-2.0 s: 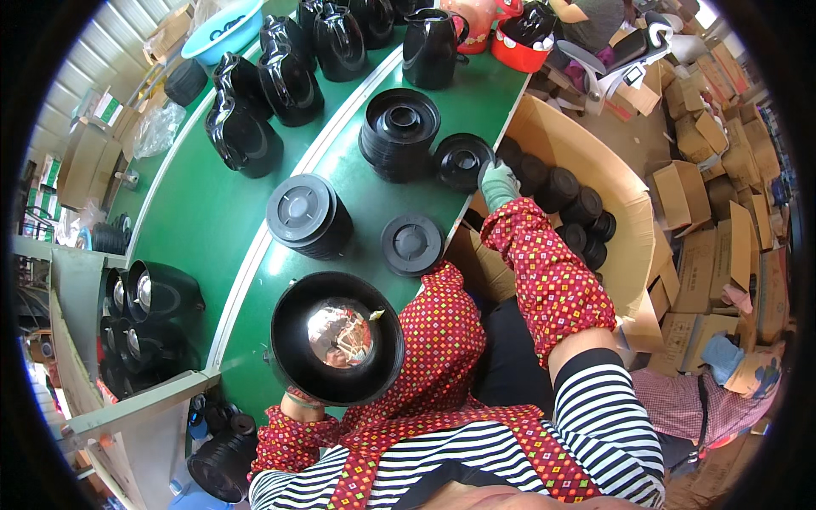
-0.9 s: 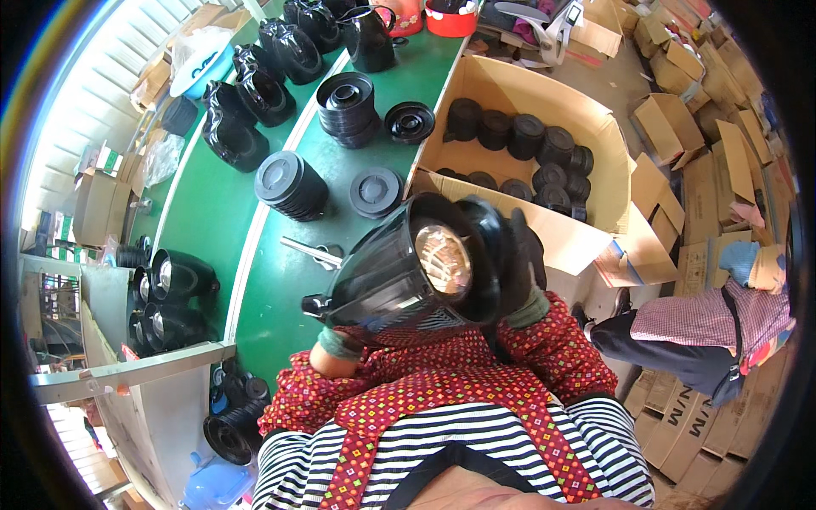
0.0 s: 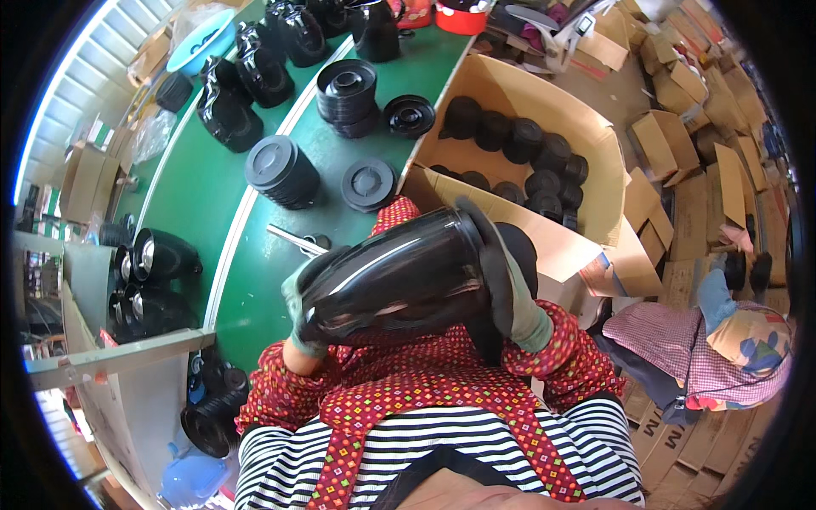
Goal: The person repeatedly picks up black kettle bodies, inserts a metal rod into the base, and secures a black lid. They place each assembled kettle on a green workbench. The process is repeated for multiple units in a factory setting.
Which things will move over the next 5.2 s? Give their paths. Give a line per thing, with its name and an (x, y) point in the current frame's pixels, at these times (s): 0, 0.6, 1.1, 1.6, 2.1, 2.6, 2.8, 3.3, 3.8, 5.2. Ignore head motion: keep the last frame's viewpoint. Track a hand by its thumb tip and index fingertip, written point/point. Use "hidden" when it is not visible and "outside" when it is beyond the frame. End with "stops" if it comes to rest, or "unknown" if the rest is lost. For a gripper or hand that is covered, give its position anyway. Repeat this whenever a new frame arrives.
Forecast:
glossy black kettle: (393, 280) (412, 296) (404, 298) (363, 252) (366, 330) (403, 298) (428, 297) (447, 270) (443, 305) (442, 274)
round black base lid: (477, 261) (485, 281) (469, 262) (453, 243) (432, 340) hidden hidden hidden hidden (441, 233)
metal T-handle wrench: (303, 242) (303, 242) (303, 242) (303, 242) (303, 242) (303, 242) (303, 242) (303, 242) (318, 250) (458, 177)
left hand: (367, 300)/(345, 255) (368, 302)/(363, 250) (356, 303)/(359, 259) (310, 243)/(312, 214) (389, 315)/(410, 271) (339, 272)/(347, 256) (394, 317)/(361, 233) (435, 330)/(432, 287) (295, 267)/(302, 216) (526, 275)/(523, 252)
right hand: (479, 253)/(459, 202) (467, 217)/(421, 232) (475, 225)/(422, 225) (450, 210)/(419, 189) (436, 393)/(406, 287) (495, 259)/(468, 231) (488, 237)/(454, 235) (486, 208)/(450, 217) (439, 260)/(441, 239) (425, 199)/(410, 220)

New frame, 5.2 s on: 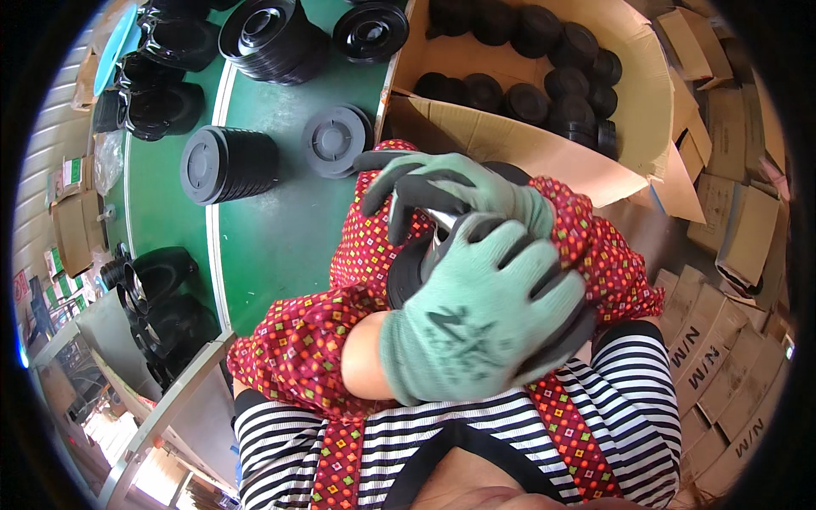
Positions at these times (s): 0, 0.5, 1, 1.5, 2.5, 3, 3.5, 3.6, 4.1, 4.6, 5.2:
glossy black kettle: (414, 270) (414, 270) (414, 270) (414, 270) (150, 241) (139, 144) stops
glossy black kettle: (162, 272) (162, 272) (162, 272) (162, 272) (162, 272) (162, 272) (162, 261) (165, 259) (302, 304) (330, 301) (326, 289)
metal T-handle wrench: (445, 224) (441, 227) (439, 228) (419, 165) (300, 251) stops
left hand: (564, 333)/(566, 292) (470, 335)/(465, 188) (401, 227)/(430, 180) (367, 189)/(359, 162) (168, 263)/(166, 250) (157, 145)/(136, 167) (174, 267)/(161, 276) (181, 284)/(162, 286) (245, 360)/(182, 329) (317, 298)/(322, 256) (291, 284)/(304, 249)
right hand: (405, 199)/(390, 224) (461, 265)/(443, 199) (490, 274)/(460, 188) (480, 299)/(455, 211) (339, 242)/(326, 207) (346, 261)/(321, 235) (303, 259)/(282, 233) (273, 247)/(243, 210) (319, 289)/(305, 246) (339, 284)/(325, 249) (331, 166)/(303, 104)

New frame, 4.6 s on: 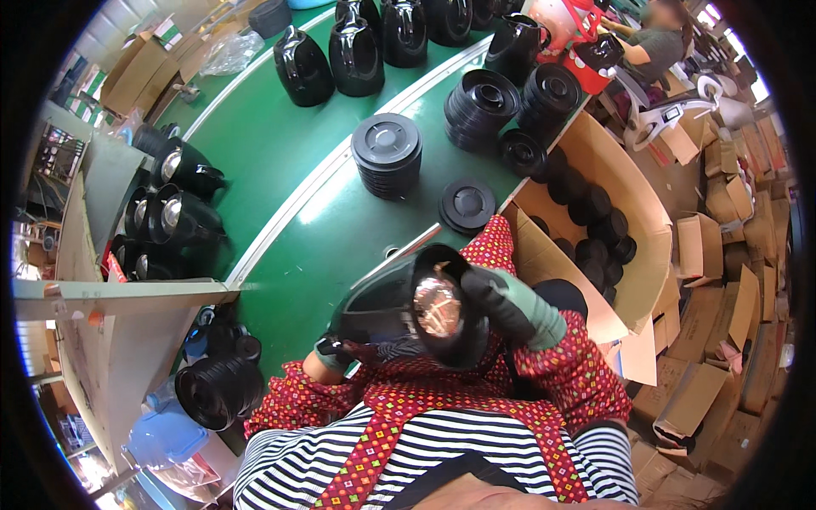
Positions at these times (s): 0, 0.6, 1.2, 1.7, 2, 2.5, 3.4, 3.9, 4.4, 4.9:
glossy black kettle: (411, 309) (397, 300) (442, 307) (467, 313) (506, 336) (516, 335) (504, 329) (544, 322) (523, 349) (532, 340)
round black base lid: (468, 205) (482, 200) (535, 312) (558, 335) (567, 334) (579, 340) (575, 336) (621, 313) (534, 310) (541, 313)
metal T-handle wrench: (398, 252) (398, 252) (398, 252) (398, 252) (398, 252) (398, 252) (398, 252) (398, 252) (391, 246) (547, 291)
left hand: (405, 299)/(420, 271) (382, 276)/(405, 257) (402, 287)/(422, 276) (442, 320)/(440, 263) (458, 333)/(460, 287) (457, 321)/(455, 272) (449, 280)/(479, 274) (463, 339)/(468, 307) (366, 272)/(375, 241) (546, 309)/(574, 240)
right hand: (472, 287)/(446, 264) (473, 214)/(482, 163) (531, 360)/(537, 265) (581, 353)/(573, 260) (584, 277)/(516, 277) (595, 320)/(567, 265) (539, 410)/(581, 322) (634, 312)/(605, 259) (527, 292)/(509, 274) (534, 259)/(524, 239)

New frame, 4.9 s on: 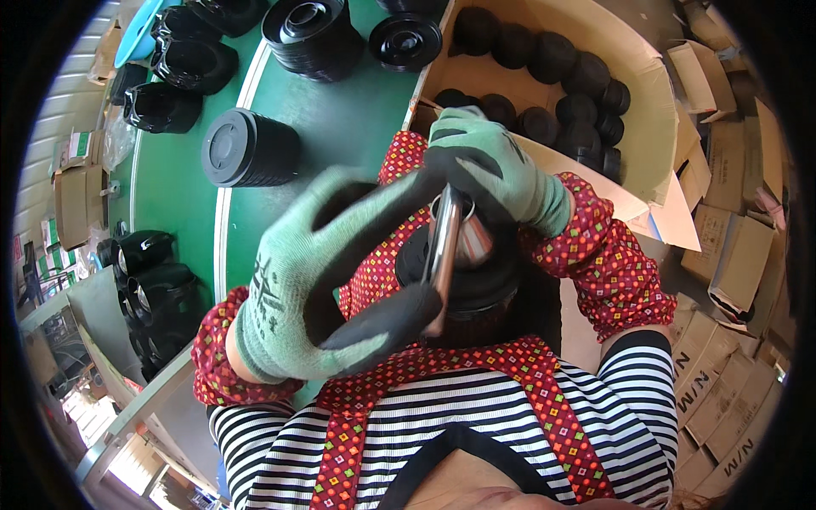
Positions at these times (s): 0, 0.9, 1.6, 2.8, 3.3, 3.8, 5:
glossy black kettle: (469, 300) (469, 300) (469, 300) (371, 220) (163, 162) (178, 136) (178, 136)
glossy black kettle: (143, 251) (143, 251) (143, 251) (143, 251) (143, 251) (132, 251) (303, 325)
metal T-handle wrench: (451, 236) hidden (476, 208) (304, 245) stops
left hand: (409, 300)/(422, 168) (507, 290)/(474, 164) (453, 191)/(473, 165) (362, 367)/(320, 301) (171, 184)/(168, 183) (148, 215)/(127, 243) (290, 308)/(314, 275)
right hand: (441, 182)/(416, 160) (452, 243)/(452, 197) (506, 257)/(493, 179) (426, 97)/(379, 115) (333, 203)/(330, 192) (360, 194)/(350, 194) (296, 368)/(246, 283)

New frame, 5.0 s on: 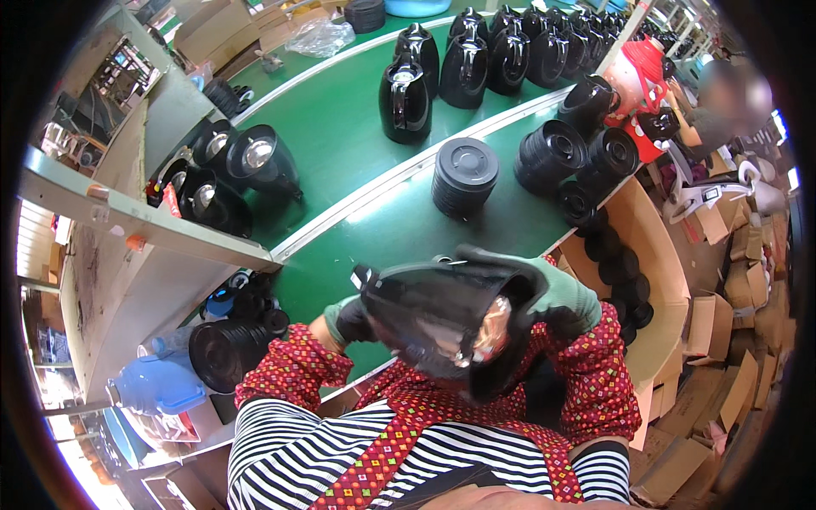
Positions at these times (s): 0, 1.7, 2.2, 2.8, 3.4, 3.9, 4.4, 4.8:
glossy black kettle: (446, 319) (542, 317) (522, 346) (551, 357) (558, 355) (541, 351) (544, 366) (564, 382)
round black base lid: (467, 162) (604, 322) (592, 373) (609, 383) (611, 386) (594, 383) (627, 399) (621, 343)
left hand: (403, 300)/(430, 293) (492, 313)/(491, 264) (508, 319)/(525, 310) (503, 334)/(503, 289) (508, 324)/(516, 286) (500, 306)/(515, 283) (512, 348)/(528, 333) (471, 389)/(495, 375)
right hand: (510, 335)/(460, 257) (614, 333)/(604, 278) (539, 414)/(595, 342) (612, 381)/(604, 313) (618, 369)/(597, 320) (599, 352)/(592, 311) (583, 418)/(627, 354) (609, 340)/(586, 321)

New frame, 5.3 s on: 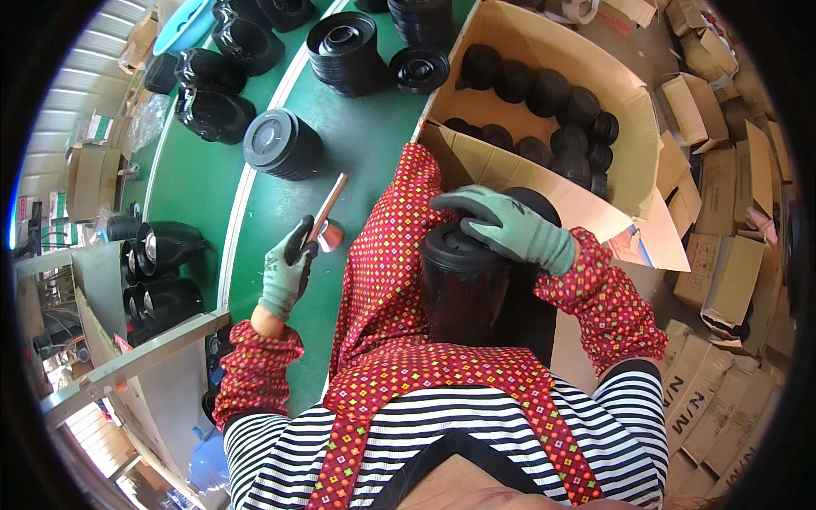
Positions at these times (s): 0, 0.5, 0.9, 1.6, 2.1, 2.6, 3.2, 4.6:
glossy black kettle: (465, 291) (428, 214) (428, 214) (428, 214) (428, 214) (428, 214) (455, 282) (196, 112)
round black base lid: (467, 244) (469, 196) (469, 196) (469, 196) (469, 196) (469, 196) (450, 240) hidden
metal T-handle wrench: (326, 219) (460, 194) (457, 208) (445, 229) (449, 232) (453, 235) (361, 179) (333, 230)
left hand: (311, 251)/(308, 220) (446, 242)/(463, 160) (546, 251)/(545, 214) (529, 332)/(532, 291) (470, 245)/(452, 151) (409, 249)/(435, 211) (339, 202)/(335, 194) (195, 130)/(176, 149)
right hand: (462, 232)/(433, 201) (430, 178)/(416, 169) (429, 202)/(415, 220) (429, 238)/(416, 224) (450, 247)/(436, 198) (453, 260)/(469, 199) (467, 299)/(471, 229) (364, 227)/(352, 212)

